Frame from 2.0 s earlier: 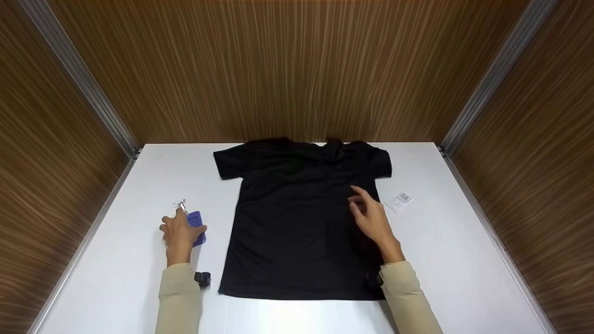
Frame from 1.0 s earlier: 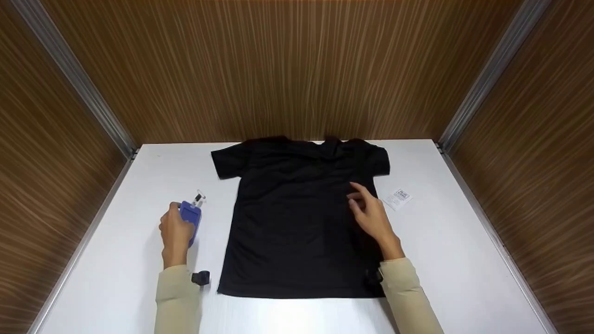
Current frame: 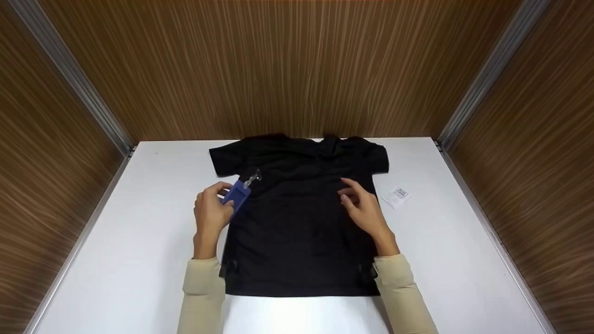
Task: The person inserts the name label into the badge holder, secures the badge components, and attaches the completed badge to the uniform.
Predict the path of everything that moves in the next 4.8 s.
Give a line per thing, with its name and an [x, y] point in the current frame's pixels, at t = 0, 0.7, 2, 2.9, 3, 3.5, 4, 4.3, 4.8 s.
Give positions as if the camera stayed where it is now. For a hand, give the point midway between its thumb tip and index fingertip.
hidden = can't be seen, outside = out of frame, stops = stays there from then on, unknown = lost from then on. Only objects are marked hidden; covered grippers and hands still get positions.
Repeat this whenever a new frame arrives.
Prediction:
blue plastic badge holder: [234, 199] [271, 196] [288, 200] [290, 202] [290, 202] [296, 200] [298, 200] stops
metal badge clip with clear strap: [252, 178] [292, 181] [312, 189] [318, 199] stops
left hand: [238, 192] [275, 191] [291, 196] [297, 199] [296, 199] [294, 198] [295, 199] [295, 199] [304, 202]
right hand: [346, 186] [344, 186] [334, 189] [330, 195] [329, 197] [324, 205] stops

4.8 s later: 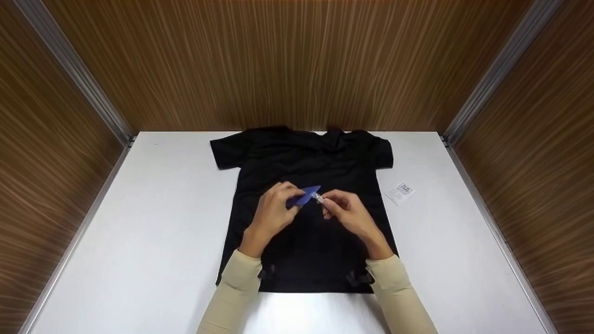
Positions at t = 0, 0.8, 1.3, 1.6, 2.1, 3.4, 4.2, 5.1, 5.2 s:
blue plastic badge holder: [304, 196] [303, 198] [309, 197] [311, 196] [312, 195] [313, 195] [305, 209] [308, 205] [309, 205]
left hand: [306, 197] [317, 199] [319, 198] [318, 196] [319, 195] [318, 197] [309, 194] [313, 190] [313, 189]

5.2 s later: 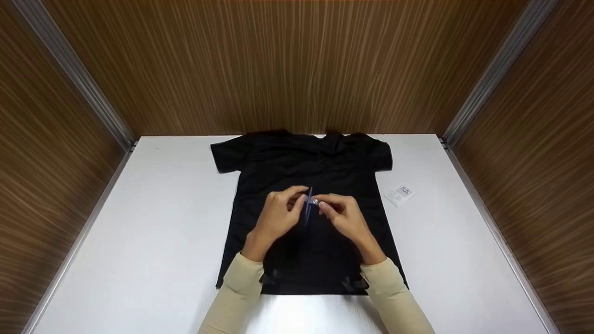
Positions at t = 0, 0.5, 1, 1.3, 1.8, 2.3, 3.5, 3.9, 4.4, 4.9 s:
metal badge clip with clear strap: [315, 201] [318, 200] [317, 203] [318, 202] [326, 197] [329, 195] [331, 200] stops
left hand: [312, 191] [319, 198] [319, 207] [318, 206] [317, 199] [316, 199] [312, 205] stops
right hand: [320, 199] [325, 198] [323, 202] [324, 201] [332, 194] [335, 192] [336, 199] [336, 199] stops

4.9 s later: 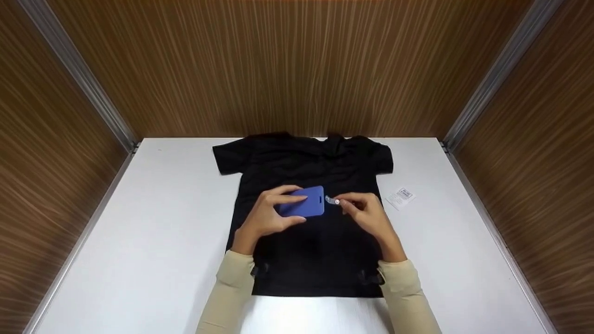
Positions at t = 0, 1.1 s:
metal badge clip with clear strap: [335, 201] [357, 200]
right hand: [342, 199] [364, 199]

